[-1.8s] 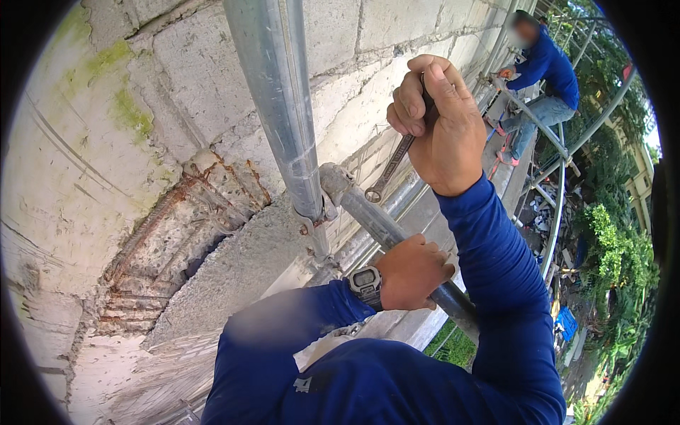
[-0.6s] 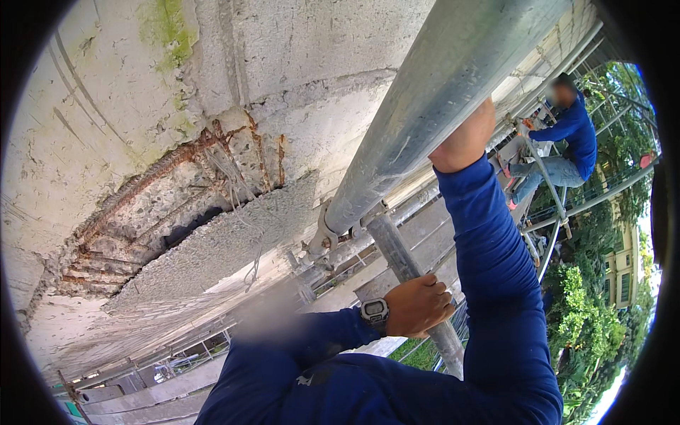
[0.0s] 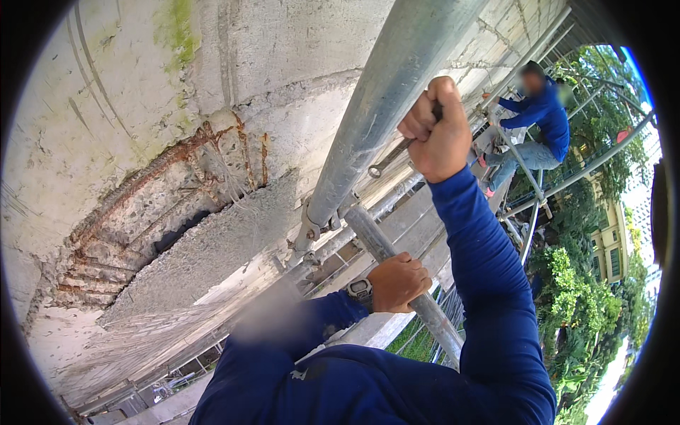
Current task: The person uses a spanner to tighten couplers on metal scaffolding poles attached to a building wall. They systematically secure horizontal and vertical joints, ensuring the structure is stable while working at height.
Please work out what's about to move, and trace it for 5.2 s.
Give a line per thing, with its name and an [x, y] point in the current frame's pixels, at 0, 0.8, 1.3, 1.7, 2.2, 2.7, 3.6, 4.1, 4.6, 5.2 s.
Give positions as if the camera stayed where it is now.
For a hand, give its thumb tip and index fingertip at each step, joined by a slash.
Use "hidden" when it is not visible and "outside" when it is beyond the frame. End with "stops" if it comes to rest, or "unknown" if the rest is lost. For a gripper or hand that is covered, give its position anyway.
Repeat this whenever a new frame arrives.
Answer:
metal spanner: [399, 149] [439, 299] [428, 294] [430, 291] [430, 292] [426, 291] [426, 300] hidden hidden hidden
short galvanized scaffold pipe: [420, 300] [430, 314] [428, 316] [432, 319] [432, 317] [430, 318] [426, 312] [453, 302] [456, 305] [400, 324]
metal scaffold coupler: [323, 222] [326, 223] [314, 217] [316, 214] [320, 214] [320, 214] [320, 214] [366, 200] [387, 180] [311, 224]
left hand: [413, 308]/[421, 287] [312, 233]/[308, 229] [302, 224]/[299, 223] [306, 223]/[302, 224] [305, 252]/[292, 247] [281, 232]/[271, 223] [317, 240]/[295, 213] [335, 149]/[326, 137] [309, 125]/[304, 118] [252, 93]/[251, 97]
right hand: [442, 89]/[433, 107] [426, 312]/[420, 295] [418, 310]/[403, 296] [420, 307]/[407, 291] [419, 306]/[407, 294] [413, 308]/[405, 293] [412, 321]/[422, 295] [442, 300]/[450, 284] [440, 296]/[446, 280] [372, 298]/[378, 286]

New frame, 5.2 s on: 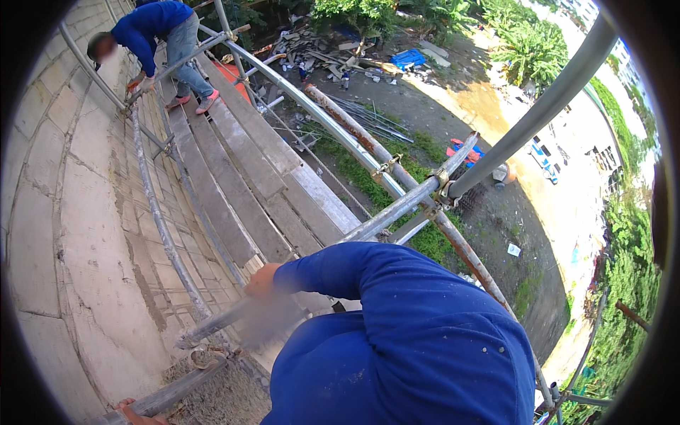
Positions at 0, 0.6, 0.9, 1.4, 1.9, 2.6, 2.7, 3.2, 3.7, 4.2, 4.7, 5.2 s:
metal spanner: hidden hidden hidden hidden hidden [321, 254] [337, 252] [353, 284] [430, 244] [473, 236] [464, 231] [460, 219]
short galvanized scaffold pipe: [303, 266] [295, 279] [297, 278] [298, 281] [314, 269] [370, 246] [380, 238] [374, 235] [360, 233] [362, 233] [342, 246] [365, 234]
left hand: [125, 408]/[127, 405] [124, 404]/[121, 405] [124, 404]/[121, 406] [124, 407]/[121, 407] [199, 404]/[193, 407] [312, 290]/[309, 284] [317, 287]/[315, 287] [347, 291]/[347, 281] [342, 259]/[329, 242] [337, 257]/[332, 245] [342, 251]/[337, 241] [380, 250]/[374, 234]
right hand: [269, 304]/[258, 293] [282, 304]/[270, 293] [286, 300]/[272, 290] [285, 302]/[275, 291] [262, 300]/[265, 289] [301, 255]/[299, 263] [322, 256]/[321, 261] [373, 288]/[366, 284] [440, 257]/[436, 255] [472, 249]/[469, 248] [467, 220]/[464, 220] [459, 233]/[455, 238]

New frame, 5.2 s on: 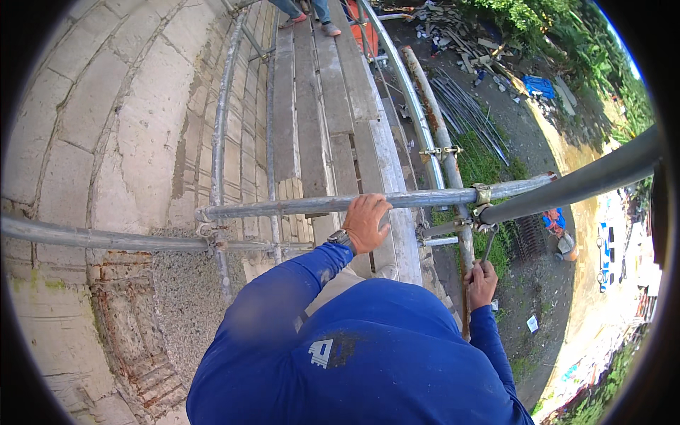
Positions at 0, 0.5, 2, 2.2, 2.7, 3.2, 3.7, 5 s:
metal spanner: [487, 251] [398, 232] [401, 208] [405, 207] [408, 208] [402, 204] [402, 204] [465, 176]
short galvanized scaffold pipe: [377, 201] [397, 200] [415, 210] [419, 208] [425, 209] [420, 207] [421, 206] [415, 222]
left hand: [388, 227]/[391, 208] [410, 232]/[414, 240] [399, 218]/[394, 220] [402, 218]/[399, 220] [402, 221]/[403, 216] [405, 215]/[405, 214] [401, 217]/[402, 212] [454, 177]/[457, 174]
right hand: [477, 262]/[471, 265] [429, 261]/[427, 254] [544, 216]/[529, 213] [543, 215]/[529, 213] [532, 220]/[526, 222] [512, 196]/[505, 205] [507, 196]/[504, 203] [505, 199]/[502, 207]

